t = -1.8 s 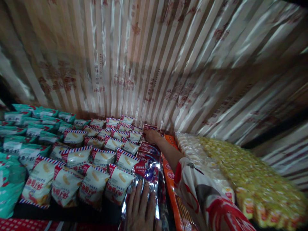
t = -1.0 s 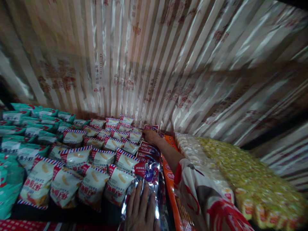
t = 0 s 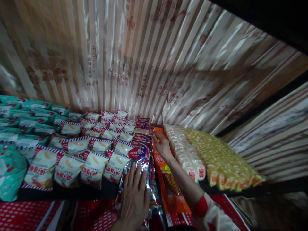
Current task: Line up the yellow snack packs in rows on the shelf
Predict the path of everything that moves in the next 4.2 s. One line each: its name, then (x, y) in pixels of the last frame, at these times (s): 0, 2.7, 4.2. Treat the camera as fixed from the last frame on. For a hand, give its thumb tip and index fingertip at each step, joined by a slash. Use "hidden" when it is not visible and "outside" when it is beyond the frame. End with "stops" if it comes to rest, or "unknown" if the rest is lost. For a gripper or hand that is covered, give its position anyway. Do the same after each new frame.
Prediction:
purple and silver foil snack pack: (137, 169) (136, 180) (138, 176)
right hand: (154, 136)/(150, 134) (152, 170)/(153, 161) (156, 154)/(155, 149)

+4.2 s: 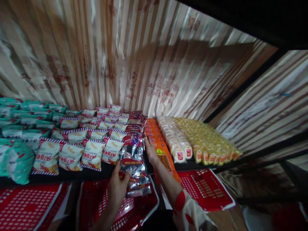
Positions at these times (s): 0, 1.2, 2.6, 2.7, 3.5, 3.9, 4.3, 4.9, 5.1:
purple and silver foil snack pack: (132, 156) (133, 154) (131, 155) (132, 155) (133, 154) (132, 150) (133, 147) (132, 144) (131, 144)
left hand: (127, 169)/(120, 161) (128, 170)/(121, 161) (123, 174)/(118, 163) (123, 174)/(118, 163) (123, 172)/(119, 161) (122, 174)/(116, 160) stops
right hand: (146, 137)/(147, 134) (147, 128)/(146, 126) (138, 152)/(142, 145) (138, 150)/(143, 143) (137, 137)/(140, 138) (139, 133)/(140, 135) (137, 130)/(140, 130) (138, 129)/(142, 123) (137, 129)/(141, 123)

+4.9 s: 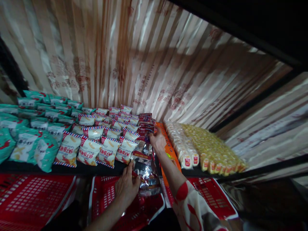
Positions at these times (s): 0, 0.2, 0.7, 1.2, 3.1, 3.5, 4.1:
left hand: (137, 176)/(132, 162) (137, 175)/(132, 162) (137, 176)/(132, 164) (132, 177)/(130, 174) unknown
right hand: (152, 133)/(155, 128) (151, 132)/(154, 127) (149, 136)/(156, 130) (161, 156)/(165, 148) unknown

